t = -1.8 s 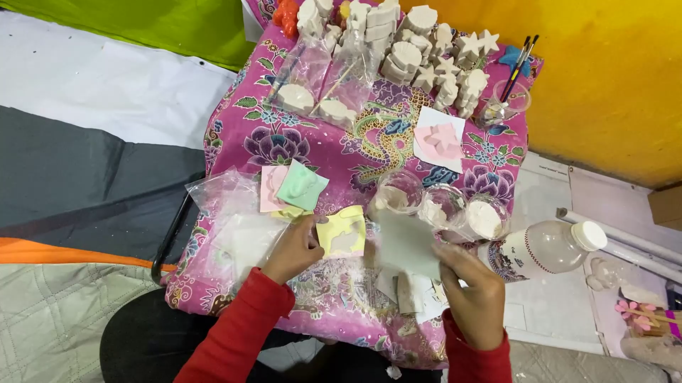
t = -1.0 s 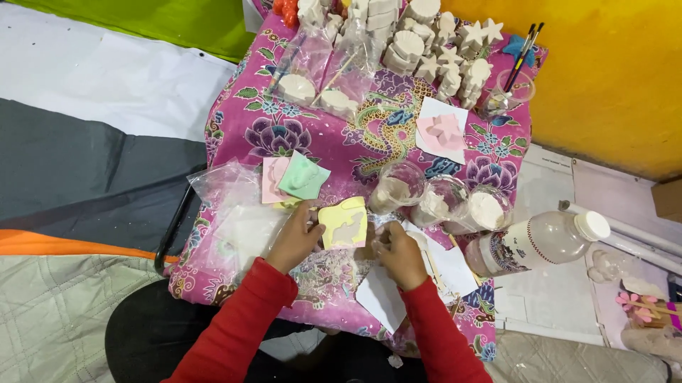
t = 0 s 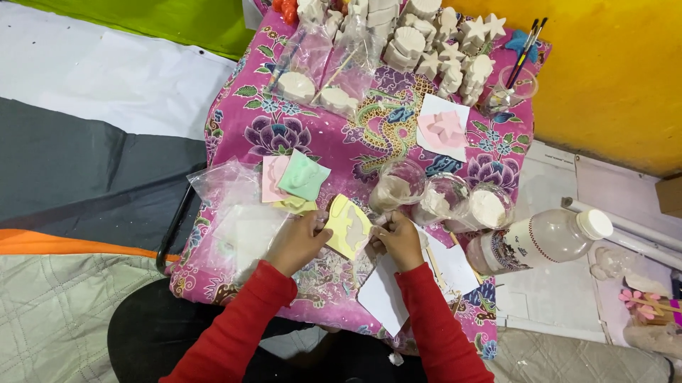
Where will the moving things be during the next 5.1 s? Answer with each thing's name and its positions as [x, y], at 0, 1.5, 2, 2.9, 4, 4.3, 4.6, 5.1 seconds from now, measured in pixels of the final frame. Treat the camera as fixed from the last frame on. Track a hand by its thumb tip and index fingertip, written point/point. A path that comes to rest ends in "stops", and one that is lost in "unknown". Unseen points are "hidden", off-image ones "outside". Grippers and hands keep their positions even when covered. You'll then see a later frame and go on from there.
white paper sheet: [387, 294] [396, 292] [398, 291] [380, 303] [407, 240] [402, 249] [401, 252] [381, 269]
left hand: [328, 235]/[324, 220] [324, 243]/[311, 219] [333, 214]/[327, 206] [326, 216]/[320, 193] [331, 238]/[330, 200] stops
right hand: [376, 229]/[378, 223] [407, 281]/[412, 249] [417, 278]/[412, 258] [426, 305]/[416, 298] [429, 258]/[430, 254] [422, 266]/[422, 254] [426, 268]/[425, 259] [424, 270]/[427, 261]

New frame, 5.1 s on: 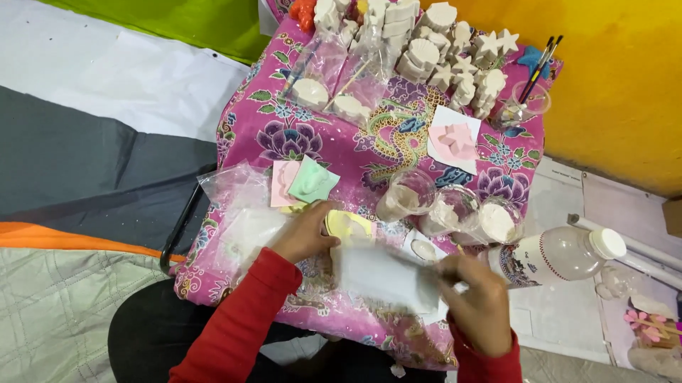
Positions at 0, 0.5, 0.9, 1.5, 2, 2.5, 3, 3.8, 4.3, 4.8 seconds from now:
white paper sheet: [388, 277] [380, 346] [386, 302] [397, 299] [428, 303] [415, 247] [399, 268] [409, 337] [416, 249] [394, 279]
right hand: [431, 278]/[434, 270] [420, 323]/[423, 315] [427, 283]/[426, 275] [437, 287]/[439, 278] [462, 275]/[472, 273] [445, 256]/[449, 253] [440, 268]/[443, 266] [452, 308]/[461, 295] [446, 264]/[447, 260] [437, 274]/[444, 275]

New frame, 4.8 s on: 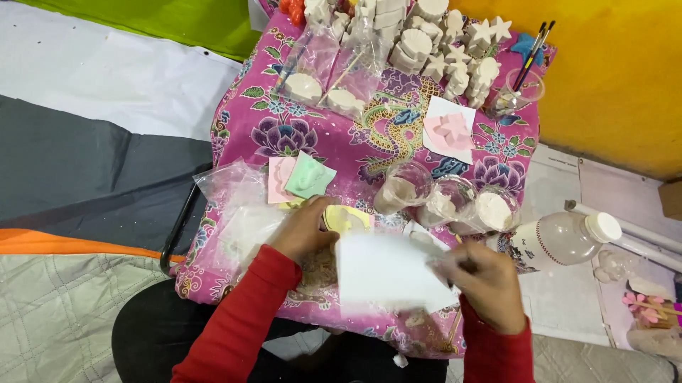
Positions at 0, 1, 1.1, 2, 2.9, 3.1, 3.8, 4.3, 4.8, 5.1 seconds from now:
white paper sheet: [393, 273] [413, 244] [396, 288] [416, 238] [420, 243] [430, 322] [407, 277] [396, 285] [402, 293] [423, 325]
yellow silicone mold with plaster: [347, 226] [350, 231] [349, 228] [351, 229] [351, 233] [348, 234] [344, 238] [345, 235] [349, 239] [351, 242]
left hand: [334, 239]/[333, 201] [335, 238]/[334, 203] [334, 238]/[333, 202] [336, 237]/[335, 202] [335, 227]/[331, 200] [331, 221]/[329, 199] [325, 221]/[328, 201] [330, 235]/[339, 204] [325, 241]/[342, 207] [329, 244]/[342, 206]
right hand: [436, 268]/[443, 269] [447, 253]/[444, 243] [442, 276]/[451, 271] [449, 250]/[452, 240] [455, 249]/[457, 243] [461, 288]/[474, 279] [450, 270]/[458, 250] [443, 283]/[448, 251] [447, 279]/[451, 269] [458, 285]/[464, 275]

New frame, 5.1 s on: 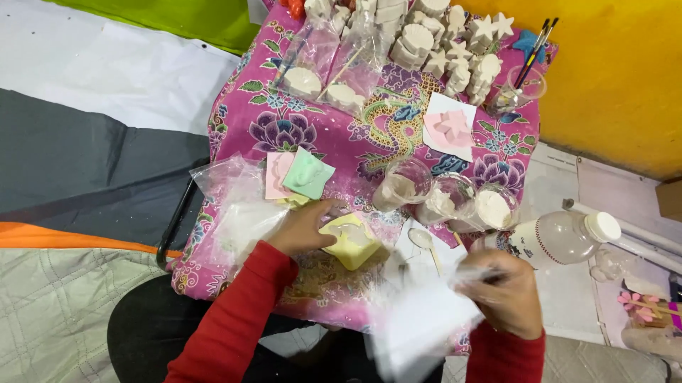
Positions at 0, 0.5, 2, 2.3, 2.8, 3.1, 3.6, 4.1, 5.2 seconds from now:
white paper sheet: [423, 324] [407, 264] [418, 251] [413, 255] [447, 345] [417, 322] [424, 234] [398, 284] [411, 244]
left hand: [329, 242]/[342, 204] [331, 245]/[341, 207] [330, 230]/[333, 194] [329, 230]/[334, 197] [329, 233]/[332, 199] [330, 231]/[335, 204] [329, 243]/[318, 199] [332, 242]/[329, 196] [332, 244]/[338, 207]
right hand: [458, 285]/[465, 274] [452, 271]/[455, 262] [455, 257]/[456, 248] [449, 258]/[453, 250] [467, 303]/[488, 296] [458, 291]/[477, 285] [449, 250]/[452, 246] [444, 268]/[460, 246] [441, 267]/[439, 247]

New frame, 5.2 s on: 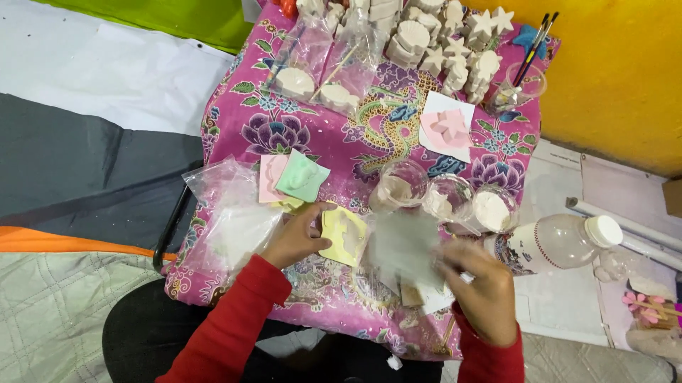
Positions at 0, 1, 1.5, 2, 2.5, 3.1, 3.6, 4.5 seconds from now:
white paper sheet: [405, 247] [388, 286] [388, 310] [381, 308] [381, 308] [381, 308] [415, 253] [363, 334]
left hand: [326, 246]/[333, 208] [321, 247]/[331, 210] [320, 245]/[328, 207] [325, 241]/[325, 198] stops
right hand: [436, 270]/[433, 250] [441, 294]/[439, 276] [417, 289]/[410, 287] [366, 236]/[364, 221] [366, 229]/[370, 212] [391, 289]/[380, 254] [446, 253]/[450, 247] [398, 309]/[406, 287]

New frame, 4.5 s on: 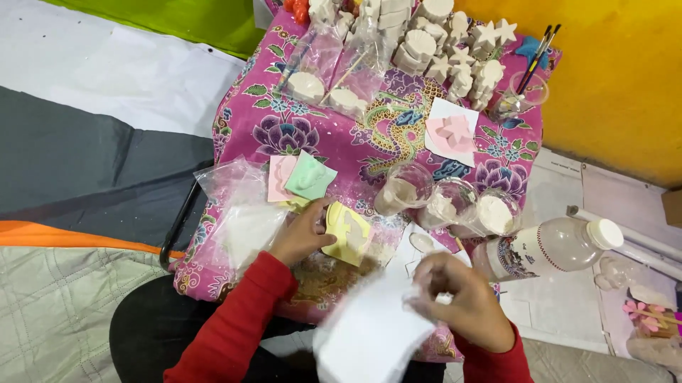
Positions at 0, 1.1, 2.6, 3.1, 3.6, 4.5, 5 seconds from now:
white paper sheet: [375, 332] [412, 243] [407, 292] [401, 259] [394, 258] [413, 343] [383, 284]
left hand: [331, 242]/[334, 200] [332, 243]/[334, 201] [334, 241]/[337, 198] [334, 243]/[336, 200] [333, 242]/[335, 202] [337, 238]/[337, 200] [341, 232]/[344, 213]
right hand: [409, 308]/[418, 286] [438, 272]/[429, 249] [438, 289]/[436, 261] [441, 277]/[435, 250] [437, 269]/[428, 247] [454, 318]/[454, 300] [419, 271]/[414, 267]

